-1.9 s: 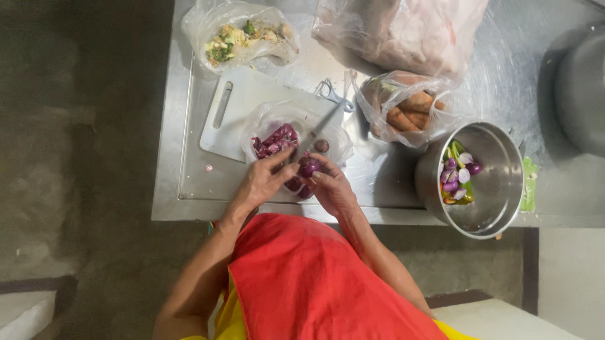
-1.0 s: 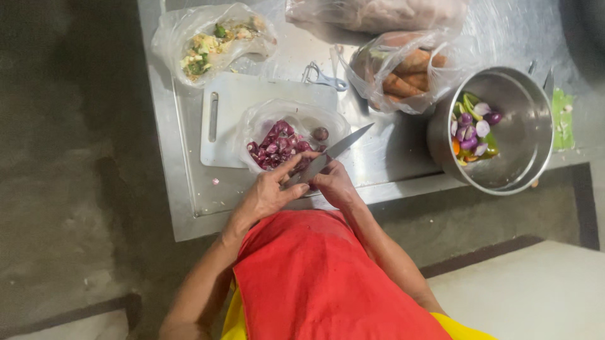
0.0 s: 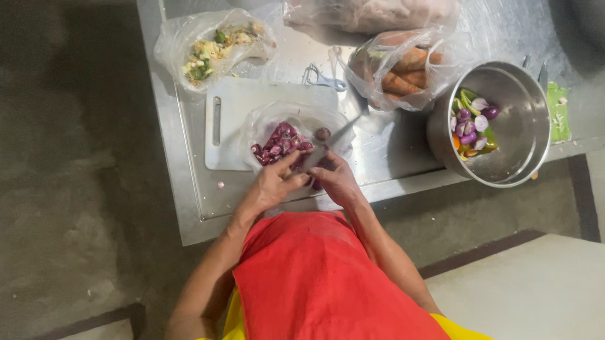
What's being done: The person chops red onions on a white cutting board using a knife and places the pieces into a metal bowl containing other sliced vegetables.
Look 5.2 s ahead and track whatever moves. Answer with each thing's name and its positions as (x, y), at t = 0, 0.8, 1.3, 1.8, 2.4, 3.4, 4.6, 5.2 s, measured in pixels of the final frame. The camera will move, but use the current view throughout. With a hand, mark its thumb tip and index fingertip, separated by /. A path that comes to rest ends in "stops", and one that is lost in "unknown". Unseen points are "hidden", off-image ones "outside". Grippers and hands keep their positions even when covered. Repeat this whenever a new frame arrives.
large kitchen knife: (320, 153) (313, 151) (295, 140) (317, 153) (317, 153) (305, 146) (321, 136) (331, 135)
small red onion: (313, 166) (314, 166) (307, 164) (305, 154) (307, 153) (305, 156) (304, 154) (331, 148)
left hand: (303, 179)/(294, 153) (297, 178)/(293, 155) (288, 165)/(283, 144) (303, 184)/(293, 149) (306, 184)/(296, 151) (293, 174)/(293, 149) (305, 169)/(299, 142) (310, 171)/(306, 139)
right hand: (312, 169)/(309, 151) (311, 171)/(307, 152) (311, 167)/(302, 150) (313, 159)/(302, 149) (314, 158)/(302, 150) (317, 158)/(302, 144) (313, 159)/(303, 147) (342, 149)/(335, 134)

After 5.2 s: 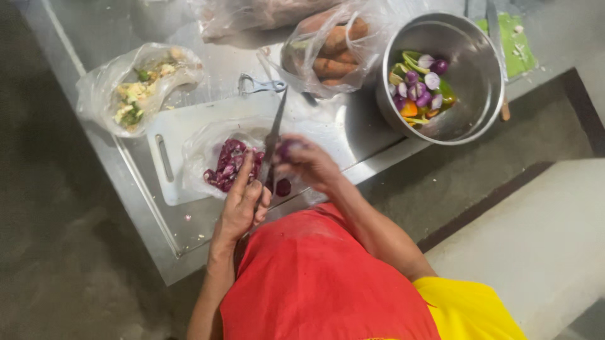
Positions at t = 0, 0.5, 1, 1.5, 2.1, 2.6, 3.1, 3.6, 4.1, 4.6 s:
large kitchen knife: (272, 142) (234, 150) (239, 152) (266, 164) (260, 165) (240, 156) (267, 167) (240, 159) stops
small red onion: (288, 151) (427, 97) stops
small red onion: (270, 144) (270, 144) (265, 154) (258, 167) (255, 174) stops
left hand: (259, 183)/(251, 153) (235, 184)/(229, 164) (239, 191)/(226, 168) (260, 198)/(241, 166) (260, 192)/(247, 174) (233, 179)/(239, 185) (258, 198)/(239, 167) (238, 187)/(232, 167) (234, 187)/(240, 168) (232, 187)/(239, 169)
right hand: (292, 151)/(282, 138) (360, 120)/(351, 104) (266, 147)/(262, 137) (264, 172)/(253, 160) (262, 181)/(257, 167) (262, 177)/(249, 169) (265, 175)/(255, 165) (263, 171)/(252, 166) (262, 180)/(253, 166) (261, 183)/(253, 167)

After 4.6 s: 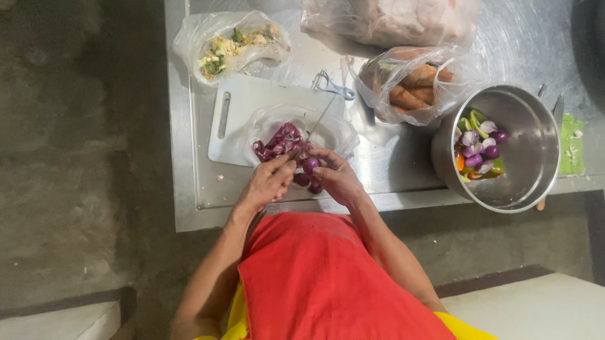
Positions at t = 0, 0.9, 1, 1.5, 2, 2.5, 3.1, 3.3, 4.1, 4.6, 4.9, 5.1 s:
large kitchen knife: (306, 140) (298, 139) (303, 142) (323, 155) (308, 142) (324, 156) (318, 152) (325, 156) (323, 158) (305, 149) (326, 160) (326, 159)
left hand: (293, 163)/(300, 150) (289, 164)/(292, 151) (295, 165)/(293, 147) (311, 184)/(306, 154) (294, 169)/(297, 159) (310, 185)/(303, 158) (307, 178)/(302, 155) (308, 187)/(299, 157) (308, 183)/(304, 160) (293, 167)/(297, 156) (309, 187)/(303, 156) (310, 187)/(306, 160)

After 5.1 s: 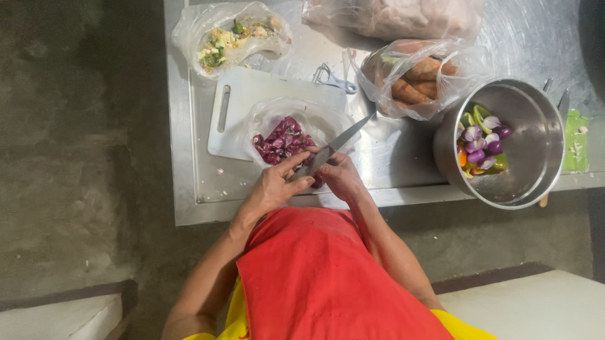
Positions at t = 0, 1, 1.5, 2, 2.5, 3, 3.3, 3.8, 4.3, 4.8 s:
large kitchen knife: (325, 154) (298, 135) (326, 148) (318, 146) (297, 136) (305, 141) (315, 144) (321, 157) (319, 151) (324, 160)
left hand: (309, 183)/(305, 155) (292, 157)/(290, 142) (310, 177)/(299, 145) (306, 172)/(299, 145) (289, 158)/(282, 144) (294, 165)/(298, 151) (299, 173)/(300, 151) (305, 183)/(297, 150) (306, 177)/(303, 152) (305, 185)/(303, 156)
right hand: (319, 164)/(310, 151) (319, 158)/(314, 143) (317, 158)/(313, 143) (316, 160)/(310, 147) (316, 162)/(311, 146) (315, 164)/(314, 147) (311, 164)/(310, 149) (314, 169)/(310, 149) (306, 171)/(304, 152) (316, 174)/(307, 154)

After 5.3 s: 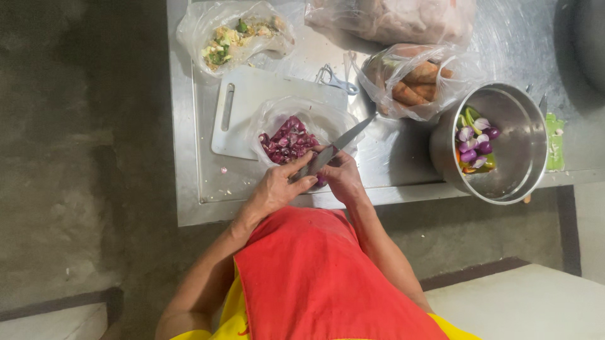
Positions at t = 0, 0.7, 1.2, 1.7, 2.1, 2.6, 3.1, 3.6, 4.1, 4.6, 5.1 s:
large kitchen knife: (328, 154) (327, 151) (317, 144) (329, 151) (311, 141) (312, 139) (315, 143) (331, 149) (330, 150) (322, 138) (330, 146)
small red onion: (319, 163) (315, 161) (315, 162) (318, 158) (314, 161) (311, 161) (317, 152) (323, 152) (322, 151) (319, 154) (324, 154)
left hand: (311, 182)/(307, 154) (308, 176)/(312, 153) (301, 166)/(308, 153) (312, 179)/(309, 149) (296, 160)/(305, 149) (299, 157)/(307, 143) (299, 166)/(304, 150) (316, 175)/(311, 146) (313, 178)/(309, 145) (310, 167)/(310, 142) (317, 176)/(314, 147)
right hand: (318, 167)/(316, 150) (316, 169)/(315, 151) (318, 168)/(316, 149) (322, 163)/(317, 147) (322, 169)/(314, 151) (316, 170)/(308, 150) (325, 157)/(312, 141) (319, 160)/(323, 140) stops

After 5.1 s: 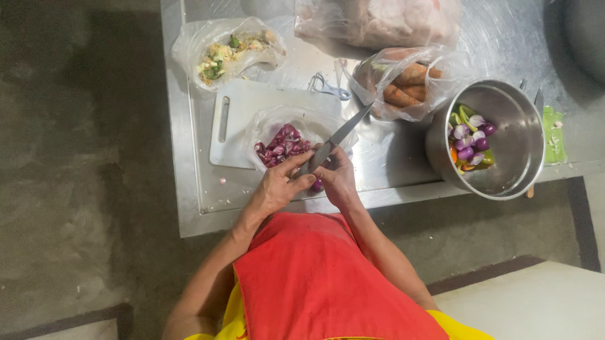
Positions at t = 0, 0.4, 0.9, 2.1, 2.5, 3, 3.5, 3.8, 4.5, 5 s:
large kitchen knife: (324, 150) (324, 151) (322, 145) (327, 151) (308, 146) (303, 137) (319, 146) (319, 144) (323, 141) (301, 150)
small red onion: (320, 159) (321, 161) (319, 158) (318, 159) (312, 158) (317, 152) (312, 156) (312, 155) (314, 152) (302, 162)
left hand: (313, 180)/(310, 153) (308, 183)/(305, 156) (308, 176)/(306, 151) (314, 182)/(308, 152) (293, 165)/(304, 162) (291, 164)/(289, 146) (308, 168)/(305, 141) (306, 170)/(306, 147) (312, 168)/(308, 146) (297, 167)/(288, 142)
right hand: (315, 169)/(321, 149) (314, 170)/(316, 151) (316, 165)/(315, 148) (313, 167)/(318, 147) (316, 168)/(314, 148) (330, 154)/(315, 142) (325, 152)/(308, 144) (324, 154)/(310, 142) (322, 152)/(307, 152) (307, 154)/(291, 149)

